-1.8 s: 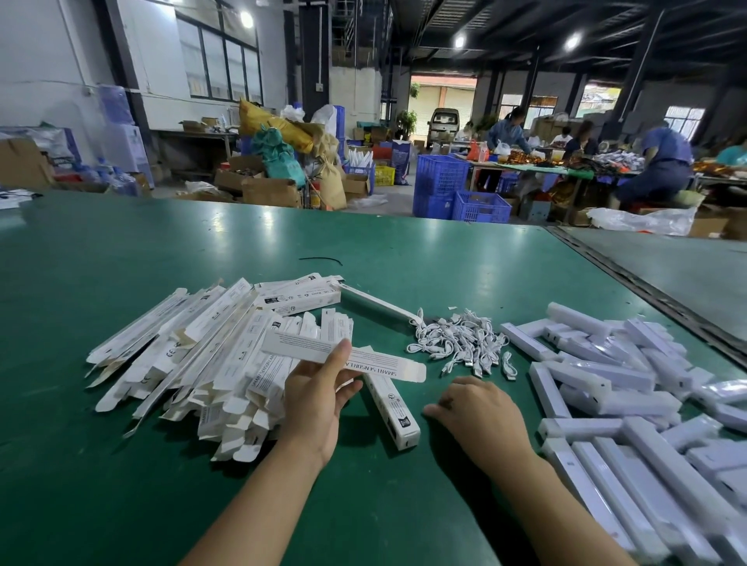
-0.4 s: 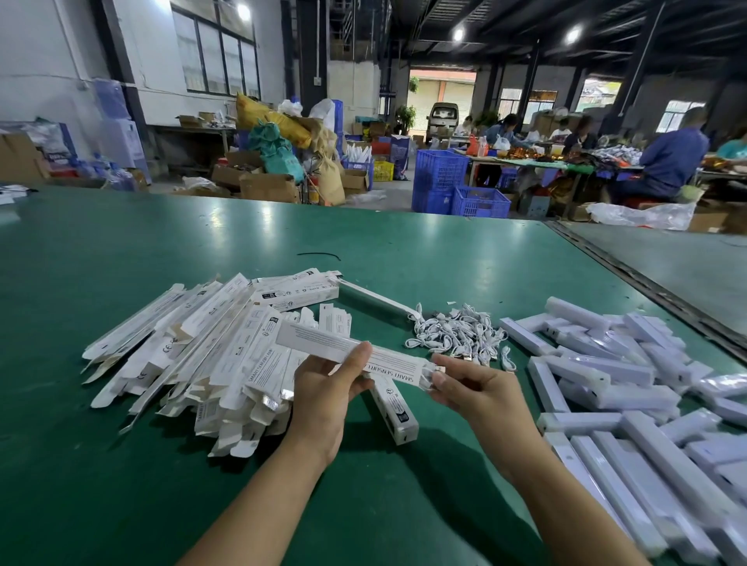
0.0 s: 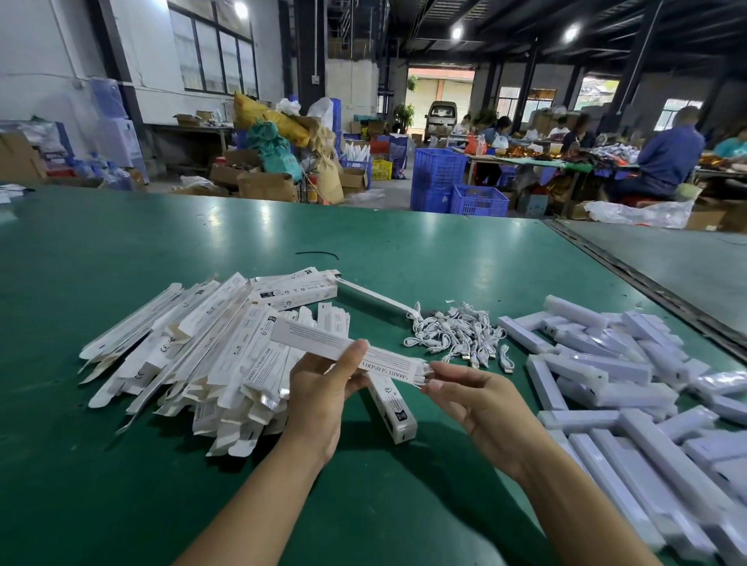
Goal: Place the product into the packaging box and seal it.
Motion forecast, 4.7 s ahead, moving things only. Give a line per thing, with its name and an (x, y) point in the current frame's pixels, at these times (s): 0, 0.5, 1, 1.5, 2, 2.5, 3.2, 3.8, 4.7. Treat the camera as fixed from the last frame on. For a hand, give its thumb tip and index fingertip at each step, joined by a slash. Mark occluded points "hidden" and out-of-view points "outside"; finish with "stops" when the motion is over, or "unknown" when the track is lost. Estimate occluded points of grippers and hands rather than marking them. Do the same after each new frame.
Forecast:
white printed packaging box: (349, 352) (349, 353) (379, 355) (383, 363) (390, 359) (387, 352) (387, 350) (392, 358) (394, 386)
white printed packaging box: (389, 399) (389, 399) (389, 399) (389, 399) (389, 399) (389, 399) (389, 399) (389, 399) (376, 388)
white printed packaging box: hidden hidden (304, 363) (304, 363) (304, 363) (304, 363) (304, 363) (304, 363) (328, 338)
left hand: (364, 347)/(357, 344) (362, 346)/(361, 347) (383, 357)/(367, 317) (391, 363)/(391, 327) (399, 366)/(408, 340) (400, 369)/(412, 349) (411, 382)/(414, 365) (411, 373)/(431, 366) (311, 358)/(308, 324)
right hand: (431, 391)/(426, 374) (418, 390)/(407, 385) (408, 387)/(419, 401) (405, 410)/(398, 380) (405, 392)/(402, 384) (417, 384)/(414, 369) (410, 393)/(409, 387) (409, 382)/(412, 373) (403, 398)/(403, 404)

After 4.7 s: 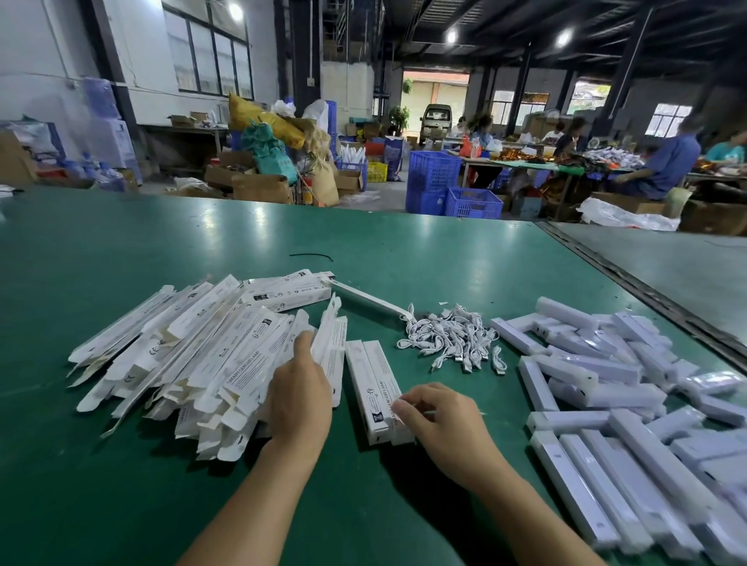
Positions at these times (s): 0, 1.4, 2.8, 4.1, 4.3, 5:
white printed packaging box: (386, 389) (386, 412) stops
white printed packaging box: (320, 341) (443, 373) (396, 334) (376, 355) (379, 356) (389, 359)
left hand: (303, 361)/(301, 327) (410, 396)/(411, 405) (391, 368)/(402, 354) (371, 363)/(399, 362) (364, 357)/(399, 356) (386, 385)/(413, 377)
right hand: (394, 400)/(395, 406) (445, 356)/(441, 347) (408, 391)/(408, 350) (406, 390)/(403, 377) (405, 392)/(401, 378) (400, 407)/(412, 368)

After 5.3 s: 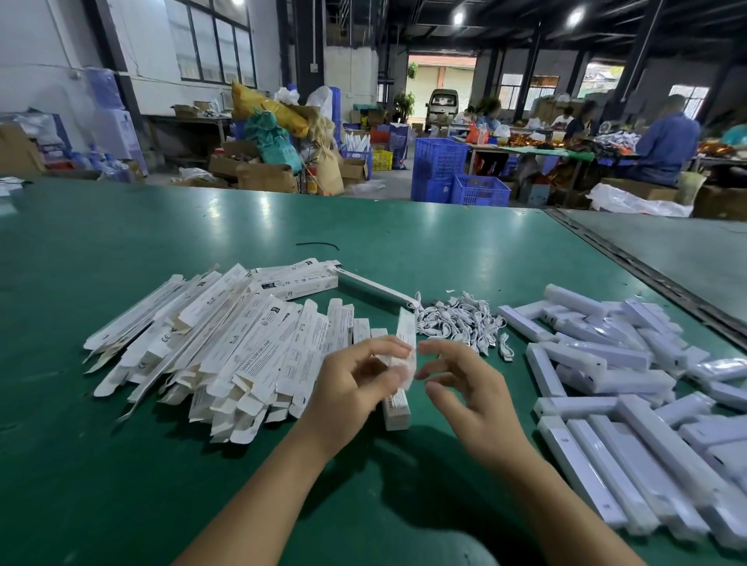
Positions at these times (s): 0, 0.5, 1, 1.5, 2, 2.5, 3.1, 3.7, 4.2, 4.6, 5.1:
white printed packaging box: (404, 348) (384, 338) (364, 347) (348, 338) (320, 333) (324, 330) (336, 331) (350, 340) (365, 342) (352, 351) (357, 353)
white plastic light bar: (545, 371) (545, 371) (545, 371) (522, 359) (451, 345) (437, 360) (429, 352) (434, 348) hidden hidden hidden
small coiled white cable: hidden hidden hidden hidden hidden hidden hidden hidden hidden (449, 348) (447, 365)
left hand: (405, 371)/(414, 359) (384, 342)/(389, 327) (375, 335)/(373, 345) (362, 333)/(360, 333) (329, 319)/(325, 323) (336, 320)/(332, 320) (354, 325)/(348, 325) (378, 339)/(369, 333) (393, 341)/(389, 345) (348, 327)/(358, 346) (352, 329)/(362, 336)
right hand: (425, 384)/(418, 347) (406, 389)/(409, 367) (479, 372)/(496, 360) (517, 380)/(513, 379) (462, 356)/(449, 337) (448, 368)/(430, 356) (445, 359)/(446, 339) (448, 346)/(449, 348) (472, 327)/(418, 317) (456, 354)/(447, 354) (434, 363)/(435, 332)

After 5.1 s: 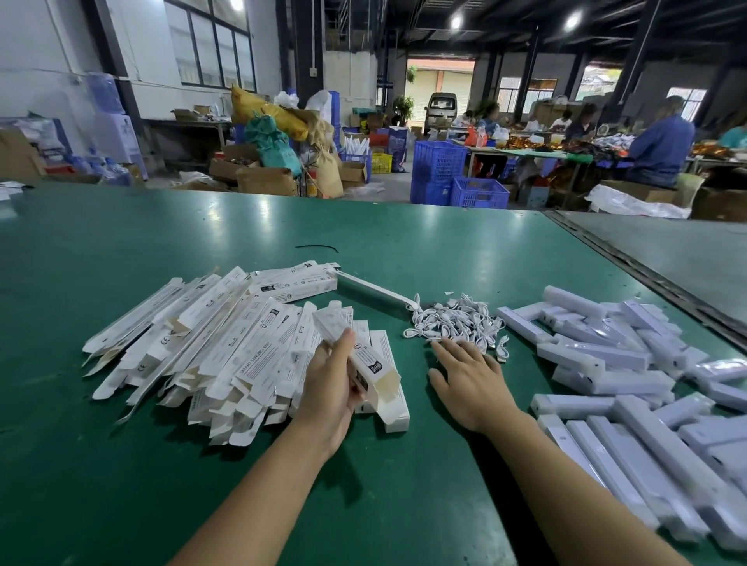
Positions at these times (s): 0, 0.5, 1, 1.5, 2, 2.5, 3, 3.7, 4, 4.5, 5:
white printed packaging box: (356, 355) (358, 354) (358, 354) (359, 354) (336, 341) (343, 336) (350, 338) (354, 339) (355, 341) (379, 337) (391, 358)
small coiled white cable: (446, 366) (444, 381) (449, 390) (453, 394) (431, 353) (419, 351) (423, 357) hidden hidden hidden hidden
left hand: (351, 331)/(361, 338) (353, 330)/(365, 335) (354, 331)/(365, 339) (356, 332)/(363, 341) (333, 323)/(324, 332) (355, 329)/(335, 324) (368, 338)/(349, 323) (377, 342)/(353, 324) (369, 335)/(341, 323) (384, 347)/(391, 317) (407, 374)/(392, 350)
right hand: (433, 364)/(434, 334) (423, 387)/(421, 351) (436, 402)/(439, 366) (448, 399)/(447, 385) (431, 360)/(437, 338) (424, 359)/(431, 341) (421, 362)/(425, 354) (421, 368)/(431, 330) (413, 369)/(404, 352) (405, 383)/(402, 356) (426, 367)/(417, 364)

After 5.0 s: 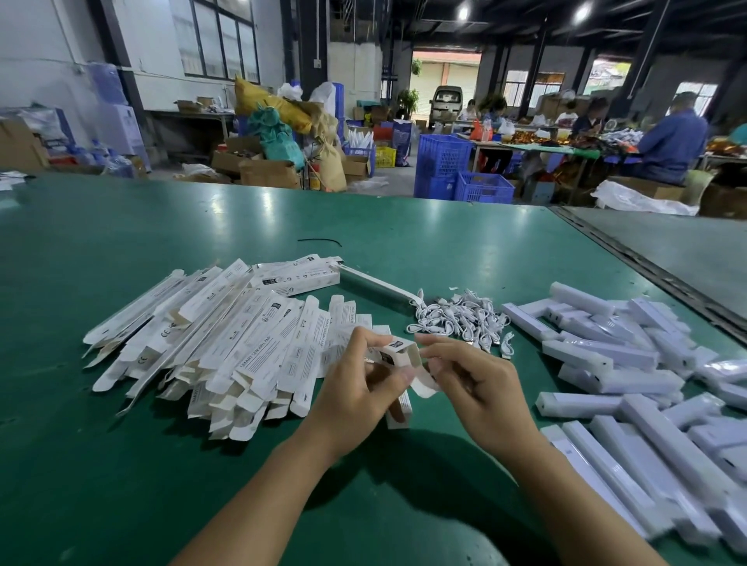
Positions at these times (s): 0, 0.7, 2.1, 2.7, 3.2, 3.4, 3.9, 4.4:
white printed packaging box: (398, 408) (398, 408) (398, 408) (390, 365) (394, 373) (398, 373) (394, 373) (403, 397)
white printed packaging box: (364, 326) (364, 326) (364, 326) (369, 351) (374, 373) (377, 373) (373, 373) (378, 359)
white printed packaging box: (394, 354) (388, 351) (409, 349) (409, 367) (414, 373) (418, 372) (416, 372) (427, 393)
white printed packaging box: (338, 331) (338, 331) (338, 331) (338, 331) (338, 331) (337, 325) (337, 323) (426, 311)
left hand: (411, 370)/(395, 346) (405, 374)/(400, 357) (433, 388)/(424, 342) (417, 427)/(411, 364) (364, 359)/(363, 328) (353, 369)/(360, 343) (305, 356)/(315, 332) (397, 353)/(389, 332)
right hand: (430, 363)/(421, 360) (421, 367)/(420, 356) (418, 372)/(421, 342) (415, 377)/(419, 392) (431, 362)/(427, 376) (429, 362)/(427, 373) (423, 367)/(418, 371) (429, 353)/(422, 338)

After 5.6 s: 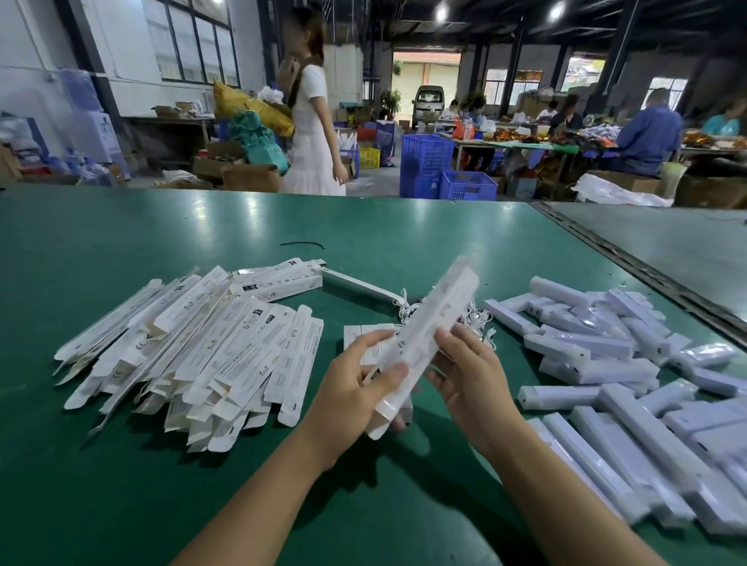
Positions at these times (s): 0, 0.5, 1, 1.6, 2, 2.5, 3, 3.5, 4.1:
white printed packaging box: (421, 344) (375, 315) (396, 328) (396, 350) (361, 349) (356, 358) (356, 361) (350, 358) (343, 360)
left hand: (412, 363)/(401, 333) (381, 335)/(378, 308) (379, 360)/(396, 327) (393, 372)/(396, 366) (392, 371)/(397, 333) (373, 354)/(357, 319) (370, 359)/(367, 331) (380, 365)/(366, 326) (384, 365)/(367, 331)
right hand: (431, 332)/(423, 316) (382, 387)/(378, 352) (396, 372)/(404, 338) (400, 374)/(394, 347) (401, 379)/(397, 352) (389, 385)/(381, 365) (391, 376)/(395, 355) (396, 371)/(393, 364) (390, 372)/(393, 356)

